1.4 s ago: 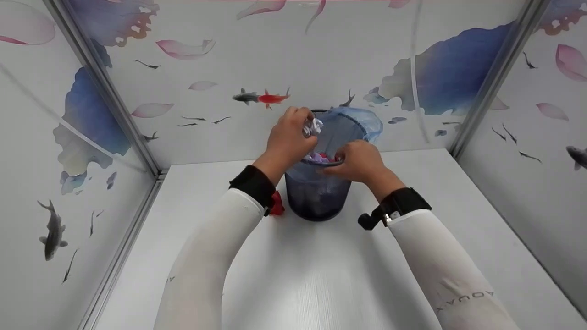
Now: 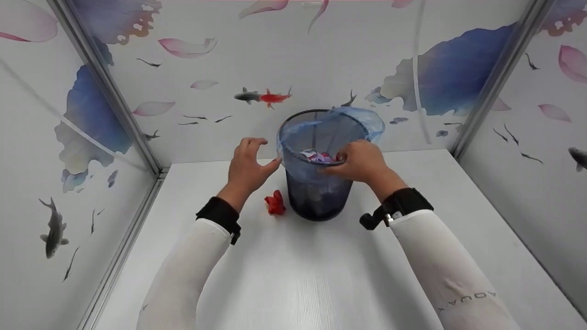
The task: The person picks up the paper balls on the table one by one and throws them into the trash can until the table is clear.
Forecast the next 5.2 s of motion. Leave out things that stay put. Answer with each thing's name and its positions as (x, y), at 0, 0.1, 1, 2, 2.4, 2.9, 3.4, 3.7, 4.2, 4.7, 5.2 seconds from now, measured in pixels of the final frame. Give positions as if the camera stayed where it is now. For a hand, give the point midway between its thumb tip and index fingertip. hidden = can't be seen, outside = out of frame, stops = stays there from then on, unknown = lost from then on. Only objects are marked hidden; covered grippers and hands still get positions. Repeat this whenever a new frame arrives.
red crumpled paper ball: (275, 204) (275, 204) (275, 203) (271, 211) (265, 209) (255, 171) (278, 130) (306, 127) (322, 132) hidden hidden
left hand: (280, 152) (279, 162) (285, 204) (280, 216) (275, 210) (266, 171) (289, 132) (315, 129) (331, 133) (330, 137) (322, 163)

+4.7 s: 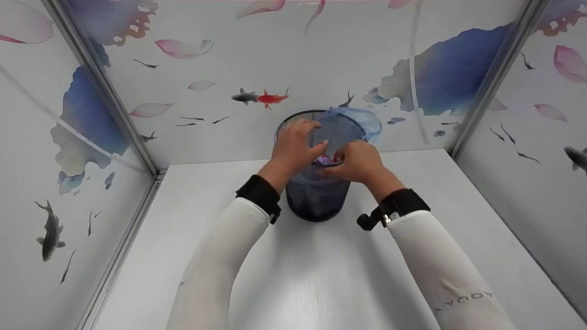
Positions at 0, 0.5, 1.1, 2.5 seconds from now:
left hand: (328, 137) (319, 163) (316, 169) (315, 168)

